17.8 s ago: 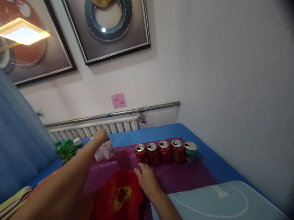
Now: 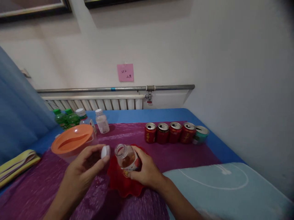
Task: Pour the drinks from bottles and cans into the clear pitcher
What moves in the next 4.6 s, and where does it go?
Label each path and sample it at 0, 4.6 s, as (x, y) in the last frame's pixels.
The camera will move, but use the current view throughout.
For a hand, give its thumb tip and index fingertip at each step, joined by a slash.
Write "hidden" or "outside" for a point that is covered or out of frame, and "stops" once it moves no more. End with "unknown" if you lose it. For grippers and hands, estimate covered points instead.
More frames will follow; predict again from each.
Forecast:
small clear bottle with colorful label: (128, 159) (189, 115)
small translucent bottle with pale label: (102, 122) (107, 110)
white bottle cap: (106, 152) (192, 105)
left hand: (108, 156)/(105, 149) (105, 103)/(106, 101)
right hand: (128, 174)/(128, 147) (139, 152)/(132, 141)

